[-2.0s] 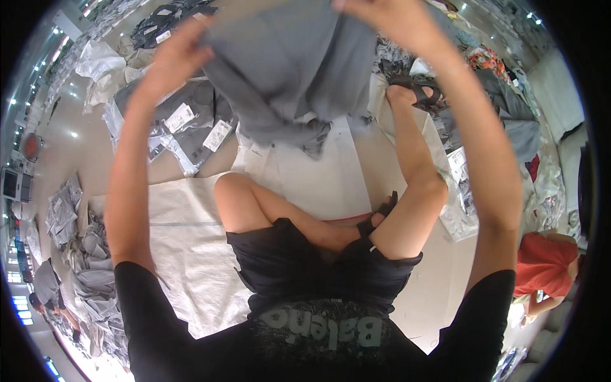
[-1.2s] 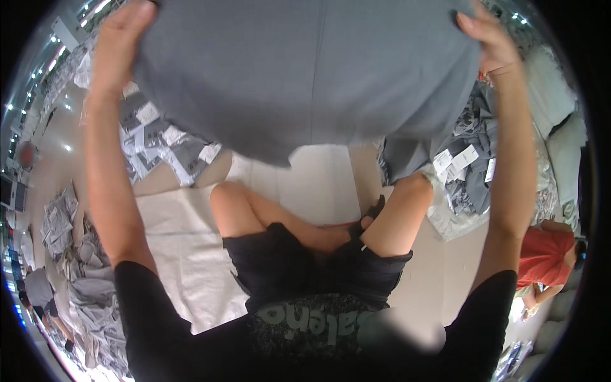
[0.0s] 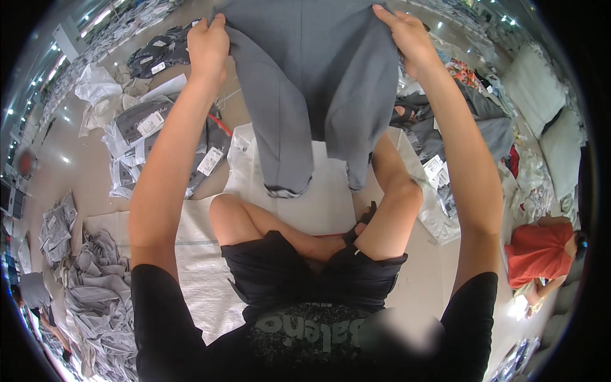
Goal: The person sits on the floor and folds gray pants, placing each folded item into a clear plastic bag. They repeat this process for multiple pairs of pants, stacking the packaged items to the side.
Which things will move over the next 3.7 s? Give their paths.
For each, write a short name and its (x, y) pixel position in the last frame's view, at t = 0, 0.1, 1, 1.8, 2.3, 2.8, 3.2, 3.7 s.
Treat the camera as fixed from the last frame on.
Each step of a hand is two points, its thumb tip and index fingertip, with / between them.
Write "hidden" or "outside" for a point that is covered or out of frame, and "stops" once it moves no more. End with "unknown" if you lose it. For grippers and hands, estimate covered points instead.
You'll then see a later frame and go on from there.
gray garment with patterned cuffs: (307, 67) (310, 66) (317, 135) (313, 152) (311, 157) (313, 163) (316, 163) (314, 146)
left hand: (223, 15)/(227, 21) (227, 10)/(229, 14) (313, 37)/(282, 21) (303, 204)/(300, 188) (298, 209)/(299, 197) (309, 163)/(310, 154) (310, 176)/(320, 163) (311, 175)/(320, 167)
right hand: (378, 9)/(368, 15) (385, 5)/(374, 10) (333, 123)/(329, 119) (322, 169)/(328, 153) (318, 167)/(318, 147) (317, 167)/(311, 156) (331, 122)/(343, 113) (325, 107)/(327, 107)

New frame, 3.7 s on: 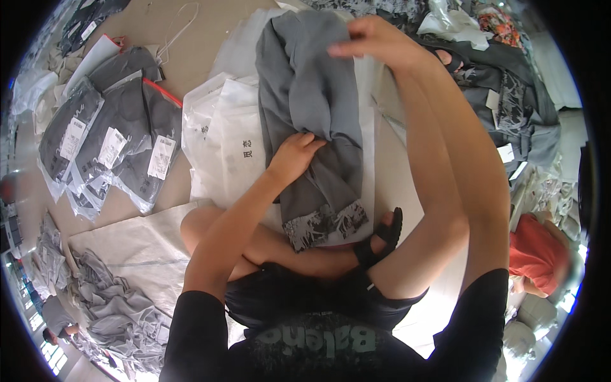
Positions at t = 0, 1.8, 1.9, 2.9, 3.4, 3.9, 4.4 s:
gray garment with patterned cuffs: (313, 119) (325, 163) (324, 163) (323, 176) (318, 166) (318, 174) (338, 165)
left hand: (308, 152)/(321, 141) (289, 179)/(284, 180) (290, 183)/(280, 182) (270, 173)/(274, 173) (290, 172)/(273, 172) (294, 178)/(284, 169) (351, 218)/(344, 186)
right hand: (337, 62)/(339, 58) (333, 183)/(329, 174) (334, 179)/(330, 173) (303, 235)/(293, 209) (342, 164)/(365, 150) (335, 175)/(344, 163) (331, 174)/(348, 162)

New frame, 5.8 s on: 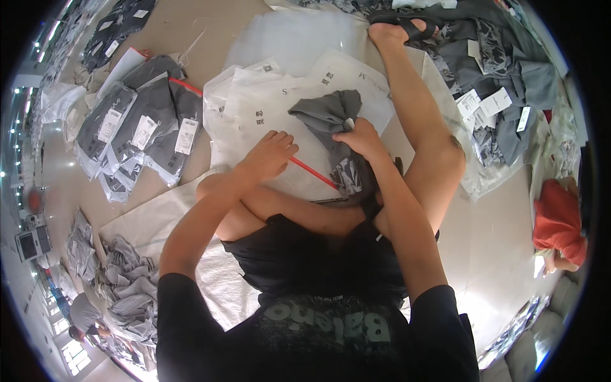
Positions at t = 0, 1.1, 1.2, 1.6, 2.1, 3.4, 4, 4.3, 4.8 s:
gray garment with patterned cuffs: (336, 126) (281, 188) (282, 189) (284, 195) (293, 188) (313, 137) (328, 127) (319, 115) (316, 103)
clear plastic bag with red zipper: (348, 86) (297, 113) (297, 116) (293, 116) (291, 122) (316, 56) (333, 79) (316, 86) (316, 108)
left hand: (286, 161)/(293, 152) (279, 143)/(270, 149) (279, 147)/(273, 153) (271, 146)/(274, 149) (266, 139)/(269, 127) (300, 173)/(308, 164) (293, 175)/(288, 166) (291, 187)/(285, 169) (307, 182)/(302, 170)
right hand: (336, 138)/(352, 129) (312, 207)/(288, 180) (318, 204)/(292, 178) (323, 207)/(296, 181) (316, 206)/(302, 184) (319, 145)/(316, 137) (329, 126)/(329, 122) (314, 131)/(330, 120) (306, 104)/(339, 88)

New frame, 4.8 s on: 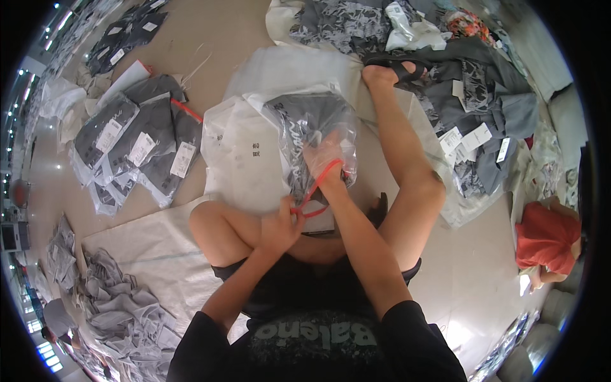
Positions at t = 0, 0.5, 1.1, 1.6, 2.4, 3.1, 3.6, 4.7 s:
gray garment with patterned cuffs: (310, 138) (277, 120) (271, 122) (277, 121) (277, 145) (278, 239) (312, 227) (305, 158)
clear plastic bag with red zipper: (310, 143) (277, 122) (270, 123) (275, 124) (286, 159) (305, 260) (315, 224) (305, 154)
left hand: (298, 213)/(294, 202) (279, 189)/(274, 187) (277, 193)/(273, 186) (271, 189)/(266, 183) (176, 144)/(187, 136) (336, 205)/(343, 194) (242, 156)/(240, 151) (277, 152)/(265, 155)
right hand: (301, 139)/(333, 125) (310, 146)/(310, 125) (285, 172)/(285, 144) (309, 186)/(305, 170) (341, 139)/(341, 131) (354, 203)/(348, 196) (369, 178)/(361, 174) (285, 158)/(296, 133)

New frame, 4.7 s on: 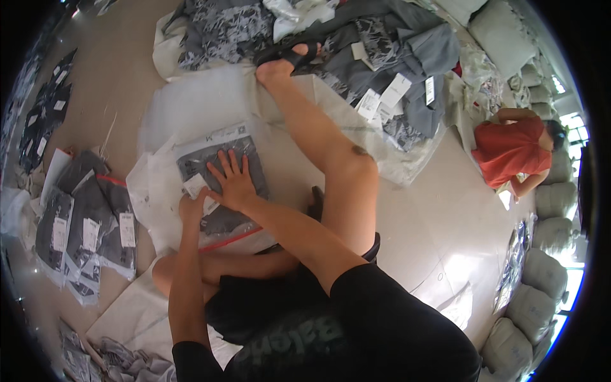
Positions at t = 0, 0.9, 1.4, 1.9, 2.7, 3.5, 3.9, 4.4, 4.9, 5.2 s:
gray garment with patterned cuffs: (224, 186) (68, 216) (57, 242) stops
clear plastic bag with red zipper: (222, 183) (68, 216) (56, 246) stops
gray garment with patterned cuffs: (415, 33) (429, 38) (221, 33) (163, 151) (231, 160) (138, 132) (138, 152) (156, 164) (184, 126) (219, 113)
left hand: (204, 188)/(196, 193) (96, 253)/(94, 250) (119, 157)/(144, 143) (153, 231)/(162, 224) (256, 223)/(250, 211) (45, 166)/(32, 138) (21, 189)/(27, 173) (35, 213)/(46, 207) (93, 175)/(86, 189) (111, 177)/(118, 161)
right hand: (210, 192)/(211, 163) (427, 36)/(430, 42) (201, 122)/(176, 174) outside (296, 200)/(286, 200) (123, 72)/(117, 29) (121, 57)/(145, 38) (114, 36)/(126, 27) (137, 56)/(162, 50) (169, 45)/(212, 40)

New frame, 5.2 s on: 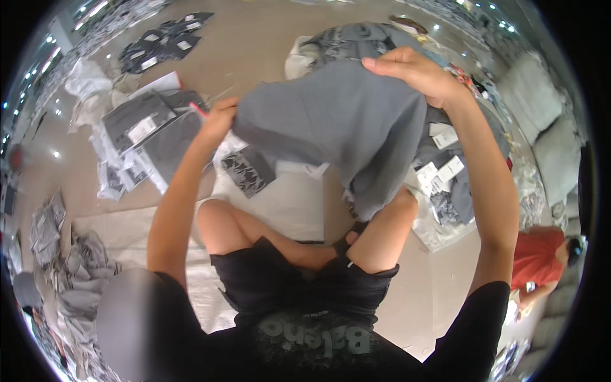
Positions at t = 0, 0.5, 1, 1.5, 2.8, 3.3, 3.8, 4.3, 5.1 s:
gray garment with patterned cuffs: (334, 119) (288, 102) (288, 71) (295, 65) (305, 163) (306, 158) (303, 146) (309, 201) (308, 188)
left hand: (236, 111)/(248, 105) (212, 52)/(208, 53) (204, 6)/(200, 8) (311, 12)/outside (299, 188)/(289, 182) (317, 176)/(319, 165) (314, 171)/(316, 162) (279, 193)/(275, 188) (292, 194)/(292, 199)
right hand: (365, 63)/(369, 72) (362, 53)/(359, 60) (359, 6)/(350, 15) outside (330, 171)/(338, 164) (311, 107)/(329, 107) (329, 133)/(327, 132) (337, 179)/(340, 170) (296, 230)/(294, 196)

